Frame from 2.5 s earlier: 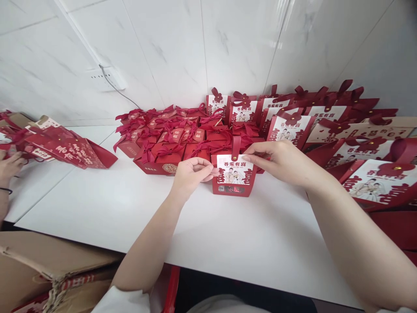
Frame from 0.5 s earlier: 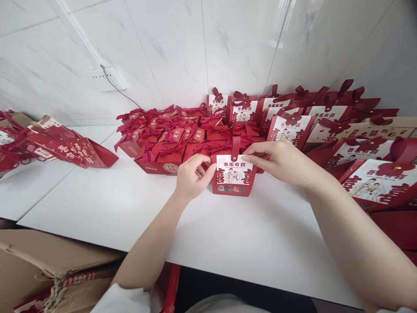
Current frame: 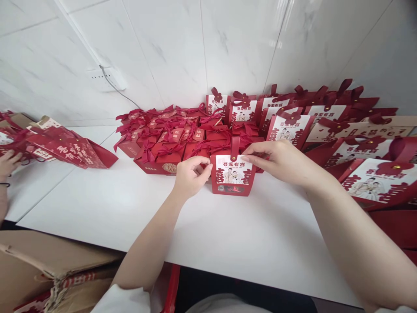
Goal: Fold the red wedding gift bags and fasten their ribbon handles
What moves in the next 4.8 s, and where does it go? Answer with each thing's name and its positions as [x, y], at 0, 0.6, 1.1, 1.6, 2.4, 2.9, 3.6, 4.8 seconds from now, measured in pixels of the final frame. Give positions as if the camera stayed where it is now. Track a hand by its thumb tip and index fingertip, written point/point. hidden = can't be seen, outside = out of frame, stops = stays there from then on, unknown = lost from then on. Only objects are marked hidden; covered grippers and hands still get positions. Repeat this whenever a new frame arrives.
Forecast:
left hand: [212, 166]/[211, 167] [214, 165]/[211, 167] [208, 165]/[210, 167] [212, 164]/[210, 167] [210, 164]/[210, 162] [207, 161]/[212, 160] [211, 164]/[214, 160] [213, 170]/[215, 171]
right hand: [244, 157]/[244, 163] [245, 157]/[243, 162] [244, 157]/[243, 163] [244, 157]/[244, 163] [241, 160]/[239, 163] [240, 159]/[237, 163] [248, 166]/[244, 165] [246, 179]/[245, 173]

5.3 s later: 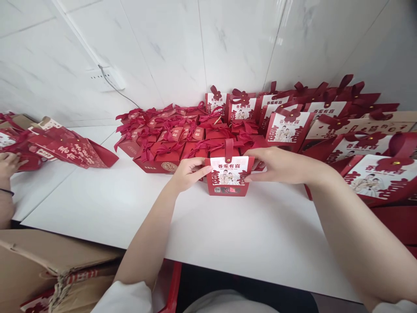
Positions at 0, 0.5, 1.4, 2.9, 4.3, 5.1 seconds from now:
red gift bag with white wedding couple card: [229, 176] [241, 178] [248, 170] [252, 170] [248, 171] [247, 170]
left hand: [211, 169]/[216, 167] [223, 175]/[230, 169] [236, 185]/[233, 169] [238, 198]/[237, 167] [231, 181]/[234, 169] [228, 174]/[231, 168]
right hand: [247, 176]/[243, 169] [238, 159]/[253, 167] [248, 148]/[255, 152] [252, 149]/[256, 151] [247, 147]/[255, 151] [247, 142]/[254, 148]

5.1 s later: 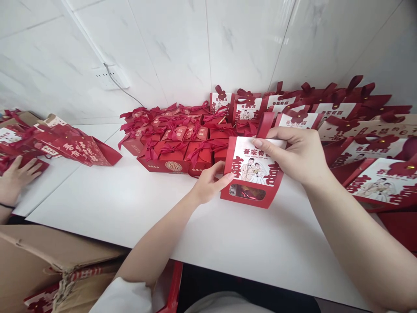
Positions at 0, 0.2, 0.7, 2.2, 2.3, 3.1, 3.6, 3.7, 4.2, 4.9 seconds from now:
red gift bag with white wedding couple card: [253, 171] [253, 170] [262, 164] [271, 169] [266, 169] [257, 184] [259, 182] [261, 182] [270, 190] [267, 192]
left hand: [234, 175]/[236, 168] [234, 177]/[235, 169] [233, 182]/[234, 164] [239, 182]/[234, 178] [241, 188]/[234, 188] [245, 197]/[245, 174] [246, 206]/[247, 182] [246, 204]/[246, 178] [250, 203]/[245, 173] [250, 202]/[245, 172]

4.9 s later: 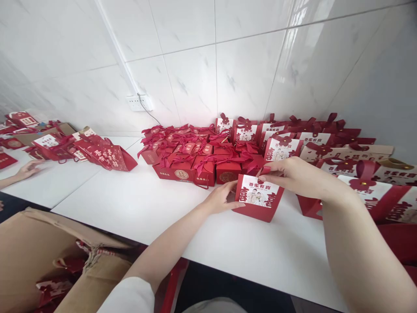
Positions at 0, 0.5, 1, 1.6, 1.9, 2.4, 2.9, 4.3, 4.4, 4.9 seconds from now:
red gift bag with white wedding couple card: [257, 197] [258, 194] [254, 193] [247, 189] [247, 187] [251, 185] [249, 187] [252, 192] stops
left hand: [245, 207]/[242, 182] [245, 203]/[241, 181] [240, 203]/[237, 182] [235, 195]/[234, 182] [235, 193]/[236, 180] [237, 198]/[238, 180] [236, 199]/[237, 180] [163, 161]/[154, 157] [170, 164]/[162, 158] [166, 167]/[156, 159]
right hand: [263, 178]/[260, 182] [270, 177]/[255, 173] [268, 183]/[264, 184] [254, 165]/[256, 170] [254, 165]/[257, 170] [250, 158]/[245, 146] [242, 165]/[238, 161] [266, 174]/[261, 172] [266, 174]/[262, 173] [273, 174]/[268, 172]

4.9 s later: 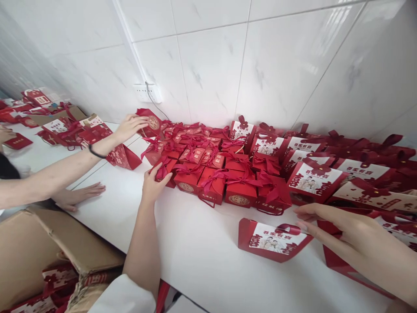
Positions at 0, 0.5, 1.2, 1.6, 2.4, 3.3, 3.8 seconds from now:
red gift bag with white wedding couple card: [272, 240] [272, 240] [269, 239] [271, 217] [276, 186] [222, 224] [223, 234]
red hexagonal gift box with ribbon bow: [166, 170] [150, 169] [150, 165] stops
left hand: [171, 174]/[161, 163] [150, 172]/[130, 167] [212, 205]/[221, 178] [240, 214]/[249, 193] [245, 214]/[231, 188] [234, 255]/[223, 224] [228, 210]/[208, 225]

